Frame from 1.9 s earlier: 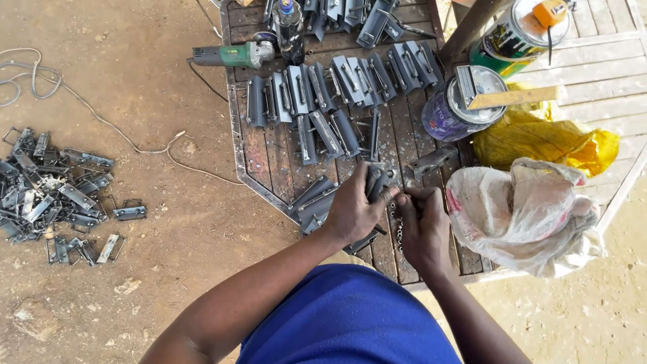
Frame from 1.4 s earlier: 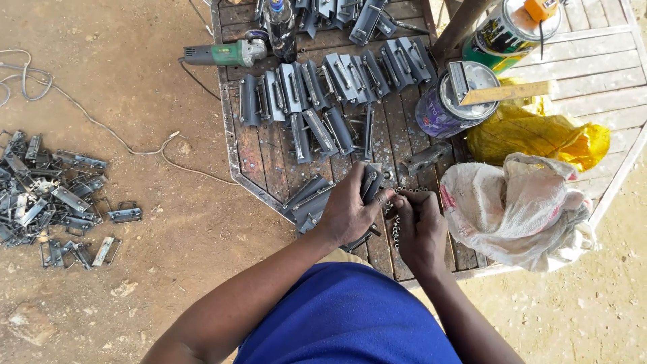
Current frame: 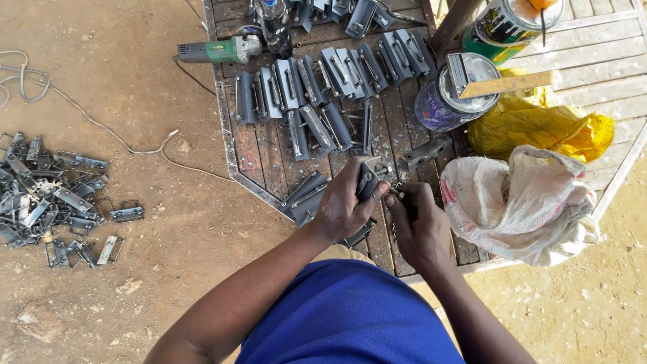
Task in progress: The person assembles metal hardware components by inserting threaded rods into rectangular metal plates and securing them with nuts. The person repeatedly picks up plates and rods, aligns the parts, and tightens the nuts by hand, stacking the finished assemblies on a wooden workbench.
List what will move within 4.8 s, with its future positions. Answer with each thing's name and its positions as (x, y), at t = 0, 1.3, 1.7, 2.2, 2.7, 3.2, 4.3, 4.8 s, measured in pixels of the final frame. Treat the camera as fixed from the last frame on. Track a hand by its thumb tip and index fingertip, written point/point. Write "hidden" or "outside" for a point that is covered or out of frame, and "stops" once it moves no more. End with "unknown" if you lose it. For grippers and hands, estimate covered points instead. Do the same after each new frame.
grey metal bracket with bolts: (367, 182) (373, 188) (369, 188) (372, 196) (352, 204) (352, 201) (361, 195) (363, 198)
left hand: (383, 184)/(375, 162) (387, 190)/(377, 164) (383, 191)/(376, 167) (390, 197)/(378, 173) (373, 192)/(349, 182) (372, 199)/(336, 170) (374, 206)/(344, 160) (377, 210)/(348, 169)
right hand: (387, 202)/(398, 193) (403, 186)/(393, 215) (406, 186)/(390, 222) (403, 191)/(393, 224) (398, 218)/(392, 204) (388, 224)/(386, 207) (398, 210)/(394, 222) (392, 226)/(390, 216)

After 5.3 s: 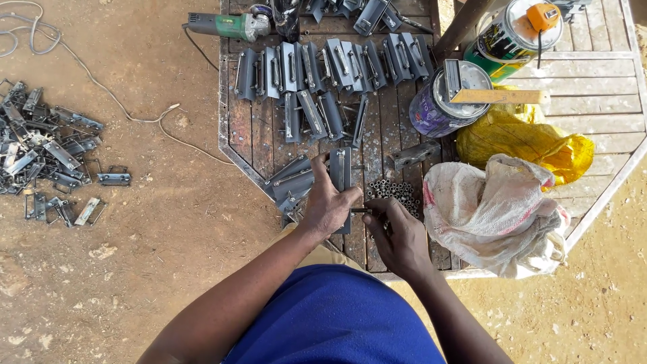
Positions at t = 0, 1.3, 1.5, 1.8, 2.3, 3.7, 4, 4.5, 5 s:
grey metal bracket with bolts: (341, 184) (353, 210) (349, 207) (347, 201) (344, 210) (333, 216) hidden hidden hidden
bunch of grey metal brackets: (291, 184) (291, 184) (291, 184) (291, 184) (291, 184) (297, 181) (303, 188) (302, 186) (353, 210)
left hand: (354, 193)/(332, 156) (371, 218)/(348, 183) (372, 214)/(347, 183) (366, 206)/(344, 176) (365, 213)/(346, 181) (290, 162)/(286, 149) (292, 171)/(295, 173) (262, 190)/(300, 189) (352, 224)/(357, 197)
right hand: (366, 215)/(367, 203) (375, 226)/(379, 237) (367, 238)/(369, 238) (366, 232)/(366, 227) (369, 226)/(368, 244) (334, 206)/(345, 225) (325, 186)/(327, 199) (312, 197)/(314, 178) (362, 214)/(381, 201)

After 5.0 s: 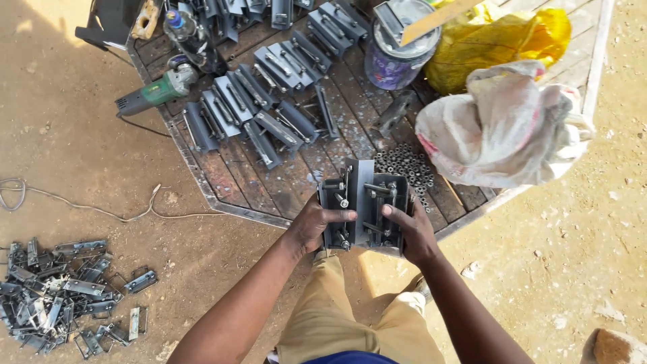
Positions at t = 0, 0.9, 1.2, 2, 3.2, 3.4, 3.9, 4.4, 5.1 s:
bunch of grey metal brackets: (363, 206) outside outside outside outside outside outside outside outside
left hand: (369, 223)/(360, 193) outside outside outside outside outside outside outside outside
right hand: (374, 207)/(385, 183) outside outside outside outside outside outside outside outside

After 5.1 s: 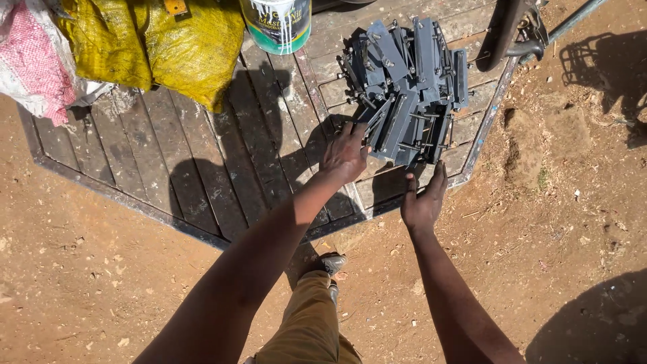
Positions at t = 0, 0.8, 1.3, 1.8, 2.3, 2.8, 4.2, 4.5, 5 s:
left hand: (364, 148)/(364, 126) (96, 328)/(106, 322) outside outside outside outside outside outside outside
right hand: (409, 175)/(440, 163) (139, 332)/(156, 355) outside outside outside outside outside outside outside

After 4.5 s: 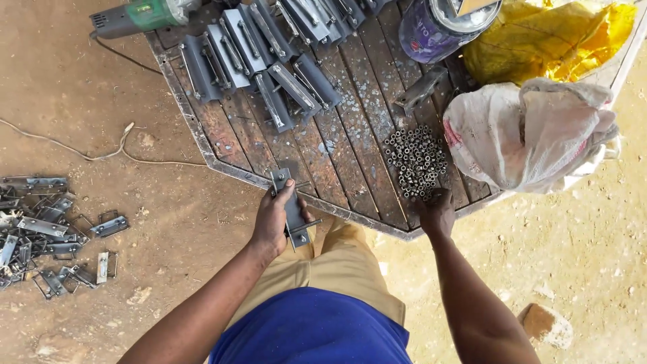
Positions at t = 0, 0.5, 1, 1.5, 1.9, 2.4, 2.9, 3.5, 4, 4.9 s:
grey metal bracket with bolts: (291, 207) (312, 211) (326, 211) (331, 199) (333, 198) (338, 194) (337, 194) (325, 177) (323, 181) (339, 172)
left hand: (292, 179)/(291, 190) (324, 182)/(322, 190) (343, 182)/(337, 190) (352, 168)/(348, 176) (358, 173)/(352, 181) (366, 175)/(364, 180) (353, 175)/(353, 184) (348, 177)/(343, 177) (344, 182)/(346, 179) (363, 172)/(366, 164)
right hand: (412, 201)/(434, 195) (428, 197)/(436, 194) (431, 197)/(439, 194) (445, 185)/(447, 183) (434, 173)/(425, 168) (382, 183)/(375, 174) (377, 190)/(366, 180) (363, 173)/(370, 205) (368, 175)/(358, 192) (383, 161)/(383, 208)

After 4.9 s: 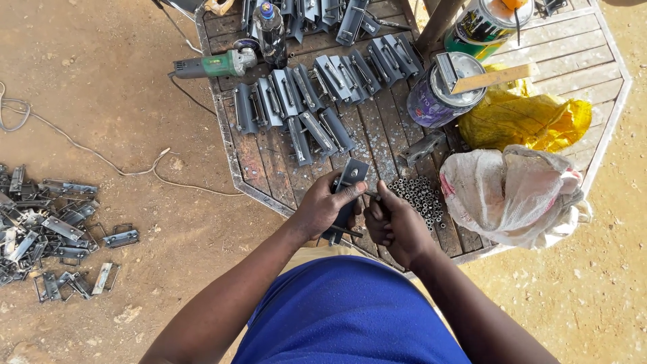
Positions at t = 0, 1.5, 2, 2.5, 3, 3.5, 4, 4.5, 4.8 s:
grey metal bracket with bolts: (345, 200) (331, 202) (331, 196) (329, 194) (338, 185) (340, 184) (345, 183) (340, 188) (340, 189)
small steel nut: hidden (368, 217) (368, 203) (363, 214) (371, 209) (373, 206) (375, 209) (369, 210) (370, 212)
left hand: (365, 182)/(367, 180) (335, 174)/(338, 179) (335, 162)/(335, 166) (336, 161)/(333, 162) (350, 156)/(344, 153) (350, 151)/(344, 151) (357, 155)/(351, 153) (348, 158)/(345, 157) (349, 160)/(345, 158)
right hand: (381, 180)/(378, 216) (373, 208)/(363, 197) (375, 209)/(361, 197) (366, 216)/(354, 207) (371, 198)/(371, 223) (374, 207)/(368, 204) (375, 193)/(381, 229) (370, 209)/(371, 210) (372, 199)/(372, 227)

